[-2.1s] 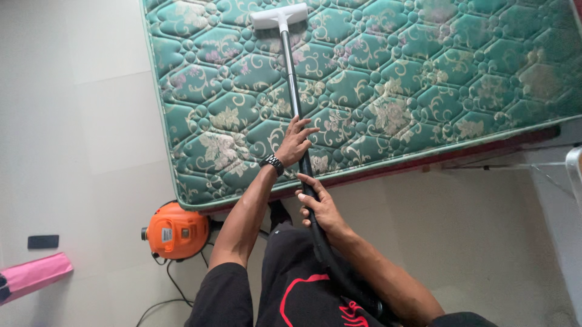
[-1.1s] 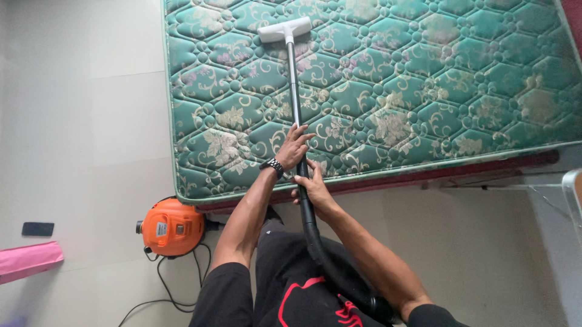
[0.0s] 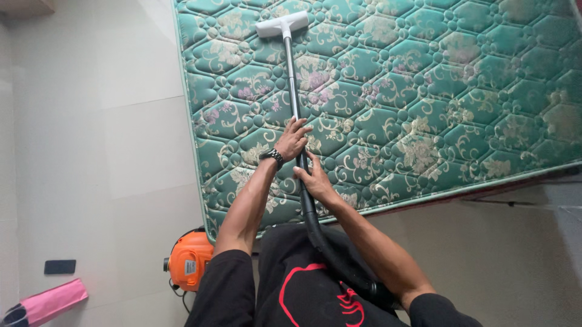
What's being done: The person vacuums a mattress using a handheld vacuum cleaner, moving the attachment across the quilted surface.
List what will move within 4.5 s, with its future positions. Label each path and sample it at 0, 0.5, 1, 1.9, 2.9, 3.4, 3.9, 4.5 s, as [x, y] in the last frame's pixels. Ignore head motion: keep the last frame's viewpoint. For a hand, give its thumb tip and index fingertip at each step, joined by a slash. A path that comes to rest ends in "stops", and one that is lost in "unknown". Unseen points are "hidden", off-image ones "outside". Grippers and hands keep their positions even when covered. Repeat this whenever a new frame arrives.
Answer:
vacuum wand with white nozzle and black hose: [296, 112] [307, 145] [314, 181] [284, 139] [263, 136] [271, 176] [273, 182] [251, 148]
left hand: [303, 140]/[309, 130] [315, 172]/[321, 160] [321, 207]/[327, 194] [293, 169]/[300, 157] [275, 164]/[281, 152] [282, 203]/[288, 188] [285, 207]/[290, 193] [265, 177]/[270, 164]
right hand: [296, 169]/[307, 152] [314, 210]/[323, 190] [326, 254]/[334, 228] [286, 204]/[298, 184] [263, 198]/[276, 180] [276, 248]/[287, 223] [277, 256]/[290, 229] [252, 215]/[266, 194]

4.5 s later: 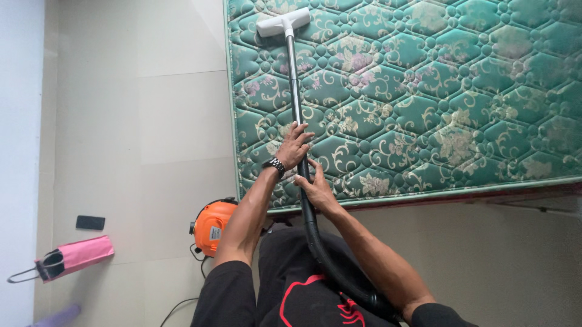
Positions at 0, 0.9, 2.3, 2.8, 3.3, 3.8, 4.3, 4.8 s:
vacuum wand with white nozzle and black hose: [298, 114] [280, 105] [284, 150] [256, 116] [233, 90] [228, 100] [231, 126] [229, 118]
left hand: [306, 147]/[311, 135] [289, 135]/[295, 125] [296, 180]/[300, 166] [268, 149]/[274, 137] [244, 124]/[253, 115] [240, 132]/[249, 122] [242, 158]/[251, 146] [241, 152]/[250, 141]
right hand: [297, 178]/[309, 161] [273, 164]/[289, 149] [282, 220]/[296, 198] [244, 181]/[263, 163] [213, 147]/[234, 136] [207, 157]/[229, 143] [214, 190]/[237, 174] [212, 182]/[234, 166]

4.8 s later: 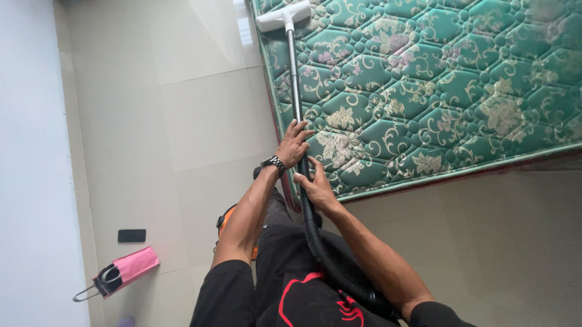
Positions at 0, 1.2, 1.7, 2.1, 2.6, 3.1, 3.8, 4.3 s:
vacuum wand with white nozzle and black hose: [297, 111] [274, 60] [280, 89] [277, 80] [260, 28] [251, 13] [252, 43] [254, 53]
left hand: [305, 144]/[312, 132] [282, 98]/[289, 88] [288, 127]/[295, 115] [283, 117]/[291, 106] [266, 69]/[274, 60] [257, 53]/[264, 46] [259, 81]/[268, 73] [260, 93]/[270, 83]
right hand: [297, 176]/[310, 158] [264, 117]/[280, 107] [272, 151]/[287, 137] [267, 139]/[284, 127] [242, 81]/[261, 75] [230, 61]/[250, 58] [233, 95]/[252, 89] [235, 108]/[253, 101]

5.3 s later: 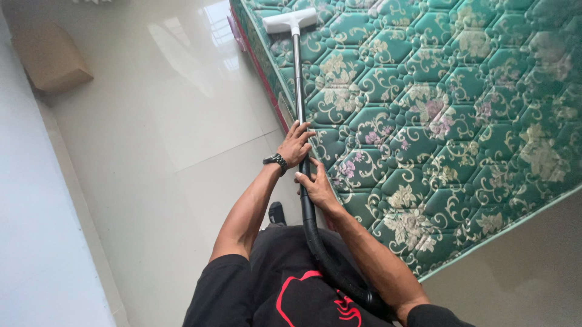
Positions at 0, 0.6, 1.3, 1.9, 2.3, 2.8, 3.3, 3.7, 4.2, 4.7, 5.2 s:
vacuum wand with white nozzle and black hose: [301, 114] [310, 122] [338, 135] [321, 79] [327, 81] [358, 143] [365, 136] [353, 99] [349, 79] [367, 105] [412, 159]
left hand: [308, 145]/[313, 134] [320, 153]/[324, 141] [349, 164]/[350, 152] [330, 110]/[333, 100] [337, 109]/[340, 100] [368, 168]/[367, 158] [378, 162]/[377, 154] [368, 130]/[365, 122] [364, 106]/[363, 100] [380, 130]/[378, 123] [418, 179]/[414, 175]
right hand: [297, 174]/[310, 159] [313, 185]/[322, 168] [357, 198]/[358, 181] [336, 131]/[338, 121] [346, 132]/[345, 124] [387, 205]/[381, 190] [392, 197]/[387, 182] [380, 154]/[375, 144] [373, 126]/[370, 117] [396, 157]/[389, 147] [451, 219]/[439, 204]

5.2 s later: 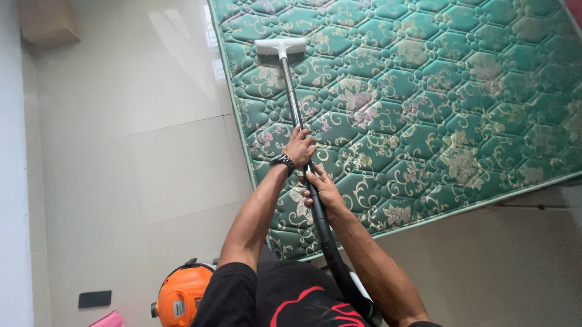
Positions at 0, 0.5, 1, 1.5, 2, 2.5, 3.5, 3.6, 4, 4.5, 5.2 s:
vacuum wand with white nozzle and black hose: [297, 122] [296, 135] [302, 119] [311, 85] [312, 97] [294, 131] [249, 93] [244, 87] [233, 85] [229, 116] [225, 84]
left hand: [313, 151]/[314, 149] [311, 167]/[310, 165] [318, 143]/[319, 140] [319, 104]/[322, 98] [325, 116]/[324, 115] [312, 160]/[302, 160] [255, 126]/[261, 115] [248, 115]/[253, 107] [237, 109]/[239, 105] [235, 143]/[236, 136] [225, 110]/[229, 104]
right hand: [309, 173]/[311, 164] [306, 189]/[307, 180] [314, 159]/[314, 152] [325, 110]/[322, 110] [324, 127]/[322, 125] [304, 178]/[303, 171] [239, 135]/[246, 133] [234, 126]/[241, 125] [226, 121]/[232, 120] [224, 158]/[231, 155] [215, 123]/[224, 122]

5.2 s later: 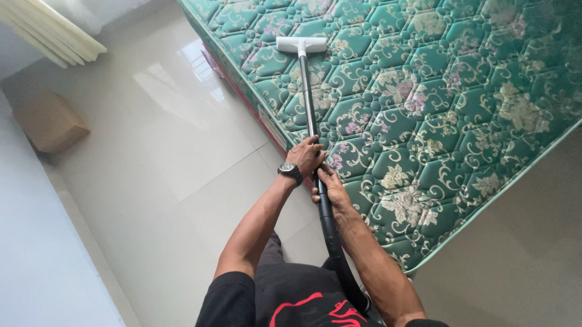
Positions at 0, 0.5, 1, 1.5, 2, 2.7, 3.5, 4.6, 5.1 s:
vacuum wand with white nozzle and black hose: [313, 128] [280, 94] [283, 109] [288, 141] [278, 107] [262, 70] [270, 82] [275, 43] [272, 44]
left hand: [326, 153]/[322, 146] [289, 115]/[284, 118] [293, 131]/[288, 134] [302, 168]/[297, 164] [287, 130]/[282, 131] [267, 93]/[270, 89] [280, 107]/[277, 92] [283, 71]/[280, 56] [281, 76]/[278, 60]
right hand: [321, 170]/[322, 164] [281, 131]/[284, 129] [285, 149]/[287, 145] [294, 187]/[296, 178] [278, 148]/[281, 143] [256, 107]/[261, 105] [246, 136]/[260, 130] [257, 83]/[258, 90] [253, 81]/[252, 87]

